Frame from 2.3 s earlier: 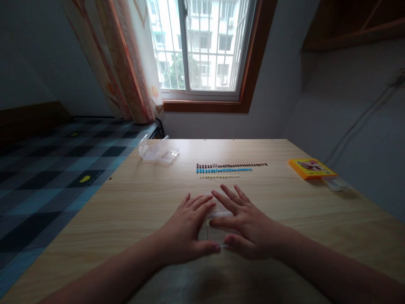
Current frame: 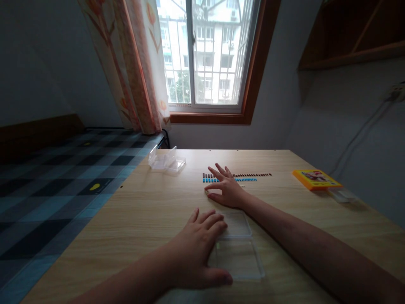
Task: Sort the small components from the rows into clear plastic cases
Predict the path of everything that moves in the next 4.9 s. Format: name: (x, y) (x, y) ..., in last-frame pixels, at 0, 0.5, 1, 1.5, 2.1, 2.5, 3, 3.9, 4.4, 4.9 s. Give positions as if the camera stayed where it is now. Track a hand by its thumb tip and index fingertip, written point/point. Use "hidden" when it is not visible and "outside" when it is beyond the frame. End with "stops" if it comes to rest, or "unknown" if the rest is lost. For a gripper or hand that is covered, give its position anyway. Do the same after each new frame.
small yellow piece: (206, 192) (213, 189) (231, 245) (235, 249) (225, 239) (224, 239) (224, 238) (223, 239) (223, 239) (223, 242)
left hand: (236, 291)/(231, 230) (236, 288)/(231, 229) (236, 276)/(228, 222) (235, 276)/(229, 222) stops
right hand: (209, 195)/(206, 191) (215, 190)/(213, 188) (235, 253)/(233, 250) (242, 252)/(237, 254) (233, 246)/(224, 244) (233, 247)/(225, 245) (233, 245)/(226, 244) (233, 244)/(226, 244) (232, 244)/(227, 244) (242, 198)/(235, 198)

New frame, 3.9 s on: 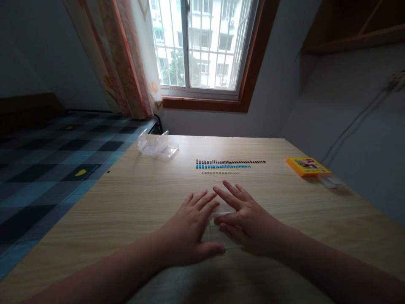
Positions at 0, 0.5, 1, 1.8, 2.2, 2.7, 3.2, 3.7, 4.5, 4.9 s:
small yellow piece: (202, 173) (202, 173) (202, 173) (202, 173) (201, 175) (200, 176) (233, 217) (223, 231) (222, 231) (217, 228)
right hand: (222, 227)/(216, 227) (222, 227)/(217, 227) (234, 184)/(227, 184) (206, 172)/(203, 171) (204, 177)/(201, 176) (202, 178)/(200, 177) (235, 215)/(233, 214) (228, 232)/(224, 233) (231, 234)/(221, 237) (229, 232)/(217, 232)

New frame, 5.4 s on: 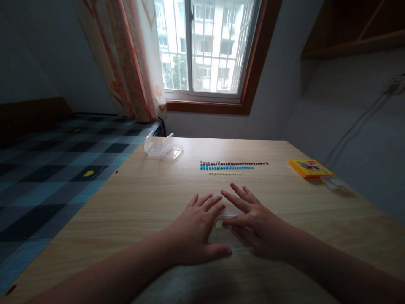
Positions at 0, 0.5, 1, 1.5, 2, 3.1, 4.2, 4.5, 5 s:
right hand: (236, 228)/(223, 230) (237, 230)/(222, 230) (235, 227)/(222, 227) (233, 225)/(226, 228) (233, 227)/(229, 232) (227, 225)/(226, 230) (226, 227)/(225, 229) stops

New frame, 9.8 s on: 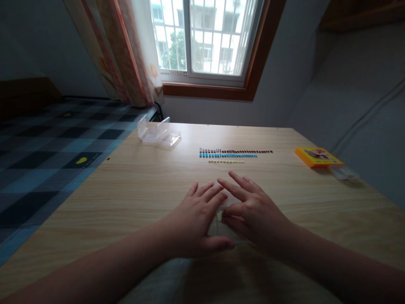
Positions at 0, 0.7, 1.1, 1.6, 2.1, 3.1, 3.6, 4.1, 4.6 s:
small yellow piece: (209, 161) (209, 161) (209, 161) (209, 161) (209, 161) (209, 161) (205, 161) (205, 163) (218, 171)
left hand: (233, 250)/(232, 199) (233, 249)/(231, 199) (232, 249)/(229, 198) (232, 256)/(230, 199) (199, 180)/(204, 176) (207, 160)/(208, 163) (203, 162)/(203, 166) (202, 165)/(204, 169) (216, 171)/(218, 174)
right hand: (227, 216)/(225, 220) (229, 210)/(225, 213) (249, 171)/(244, 170) (250, 164)/(247, 162) (258, 161)/(257, 151) (257, 161)/(251, 158) (260, 160)/(252, 158) (260, 162)/(252, 161) (242, 175)/(235, 174)

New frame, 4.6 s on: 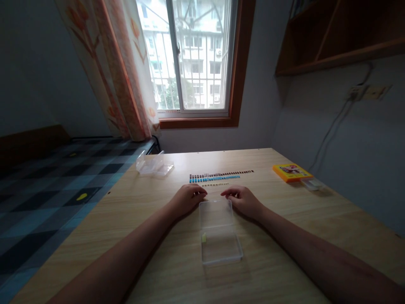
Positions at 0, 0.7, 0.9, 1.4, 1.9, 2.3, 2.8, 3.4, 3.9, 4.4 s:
small yellow piece: (206, 195) (204, 200) (204, 200) (204, 200) (204, 200) (204, 200) (204, 200) (204, 201) (202, 202) (197, 209)
left hand: (205, 195)/(207, 198) (198, 187)/(199, 195) (196, 188)/(198, 197) (184, 178)/(191, 196) (183, 177)/(190, 194) (185, 178)/(192, 195) (186, 178)/(194, 196) (199, 198)/(202, 204) (199, 205)/(205, 204) (196, 211)/(198, 212)
right hand: (227, 196)/(221, 196) (210, 203)/(207, 201) (213, 204)/(209, 204) (217, 204)/(213, 205) (239, 197)/(239, 200) (229, 217)/(230, 218) (218, 244)/(226, 250) (221, 246)/(228, 252) (221, 245)/(228, 249) (221, 239)/(227, 244)

